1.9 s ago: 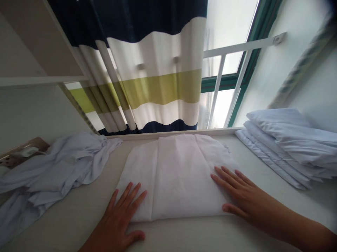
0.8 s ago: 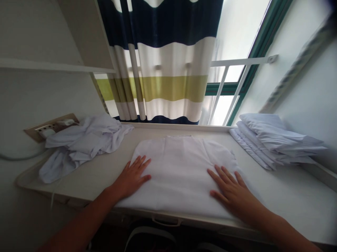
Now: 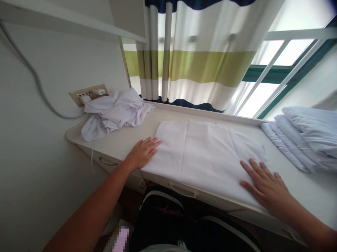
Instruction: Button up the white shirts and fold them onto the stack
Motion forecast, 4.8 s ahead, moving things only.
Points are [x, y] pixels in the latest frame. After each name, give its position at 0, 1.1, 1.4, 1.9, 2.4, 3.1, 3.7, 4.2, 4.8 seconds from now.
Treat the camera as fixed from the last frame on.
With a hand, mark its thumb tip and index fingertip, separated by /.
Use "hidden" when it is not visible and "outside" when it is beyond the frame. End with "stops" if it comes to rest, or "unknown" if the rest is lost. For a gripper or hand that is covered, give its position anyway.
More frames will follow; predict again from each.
white shirt: [203, 155] [200, 172] [201, 178] [206, 175] [240, 189] [221, 202] [327, 226] [298, 199] [294, 182]
left hand: [156, 149]/[161, 141] [145, 177]/[154, 183] [154, 170]/[159, 174] [155, 173]/[160, 175] [175, 180]/[186, 177] [145, 178]/[148, 176] [182, 128]/[179, 127] [237, 128]/[232, 125] [247, 126]/[244, 125]
right hand: [242, 180]/[242, 162] [167, 223]/[163, 201] [178, 245]/[172, 231] [164, 227]/[156, 228] [181, 228]/[174, 239] outside outside/[262, 219] [333, 208]/[321, 177] [322, 193]/[306, 183]

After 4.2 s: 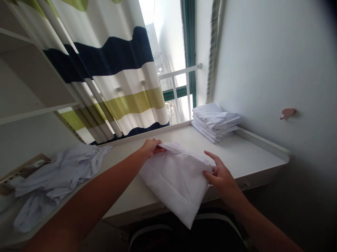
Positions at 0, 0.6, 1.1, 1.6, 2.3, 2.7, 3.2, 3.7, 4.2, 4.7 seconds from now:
white shirt: [178, 178] [187, 165] [192, 159] [197, 156] [198, 151] [198, 151] [198, 151] [198, 151] [198, 151] [193, 155]
left hand: [164, 142]/[161, 141] [175, 135]/[173, 135] [184, 131]/[178, 125] [189, 130]/[184, 126] [191, 148]/[191, 143] [200, 147]/[201, 141] [182, 148]/[184, 144] [195, 181]/[192, 158] [182, 187]/[190, 171] [180, 150]/[176, 141]
right hand: [201, 171]/[203, 153] [210, 161]/[207, 158] [216, 162]/[212, 155] [219, 161]/[213, 157] [205, 164]/[203, 155] [210, 161]/[210, 158] [195, 168]/[200, 152] [199, 170]/[195, 157] [202, 176]/[200, 159] [192, 165]/[195, 149]

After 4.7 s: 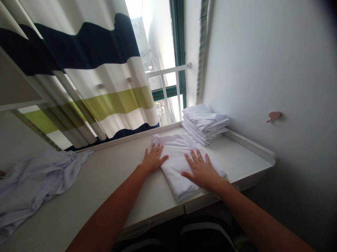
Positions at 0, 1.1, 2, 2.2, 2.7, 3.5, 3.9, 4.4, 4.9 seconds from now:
white shirt: [182, 162] [183, 182] [163, 207] [158, 209] [154, 199] [157, 174] [152, 174] [152, 174] [147, 175]
left hand: [169, 155]/[165, 145] [161, 159]/[167, 154] [136, 226]/[149, 210] [135, 220]/[145, 205] unknown
right hand: [182, 172]/[185, 154] [184, 159]/[181, 149] [201, 204]/[175, 205] [196, 204]/[173, 209] [179, 207]/[169, 195] [176, 162]/[177, 155] [164, 167]/[159, 155] [161, 173]/[165, 158] [149, 173]/[153, 158]

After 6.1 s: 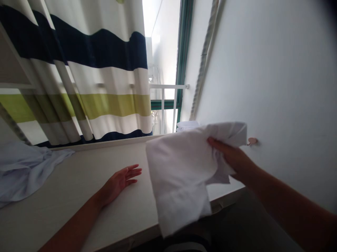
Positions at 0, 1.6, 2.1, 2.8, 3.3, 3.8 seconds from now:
white shirt: [25, 165] [25, 165] [25, 165] [25, 165] outside [1, 170]
left hand: [128, 168]/[139, 165] outside outside [24, 197]/[13, 181] [19, 195]/[14, 183] [2, 196]/outside

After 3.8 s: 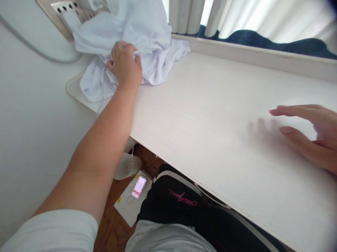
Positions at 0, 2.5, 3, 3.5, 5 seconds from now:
white shirt: [132, 39] [205, 160] [204, 154] [194, 162] outside

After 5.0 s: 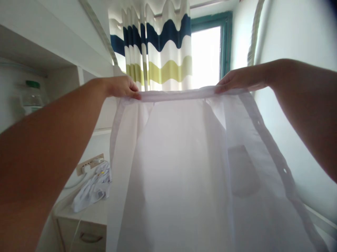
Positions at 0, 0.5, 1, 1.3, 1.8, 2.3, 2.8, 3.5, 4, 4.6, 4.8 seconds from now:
white shirt: [187, 175] [181, 197] [180, 207] [179, 204] [179, 194] [184, 195] [183, 191] [184, 192] [185, 198] [184, 195] [184, 195]
left hand: [140, 93]/[133, 96] [163, 153]/[156, 154] [162, 169]/[157, 171] [161, 172]/[156, 174] [165, 159]/[162, 160] [184, 170]/[184, 170] [186, 173]/[187, 174] [185, 175]/[185, 174] stops
right hand: [217, 87]/[219, 88] [199, 156]/[204, 160] [198, 169]/[202, 171] [207, 168]/[213, 175] [197, 159]/[196, 160] [186, 169]/[184, 167] [186, 171]/[185, 171] [186, 174]/[183, 172] [187, 177]/[183, 175] [185, 177]/[181, 176] [184, 176]/[184, 175]

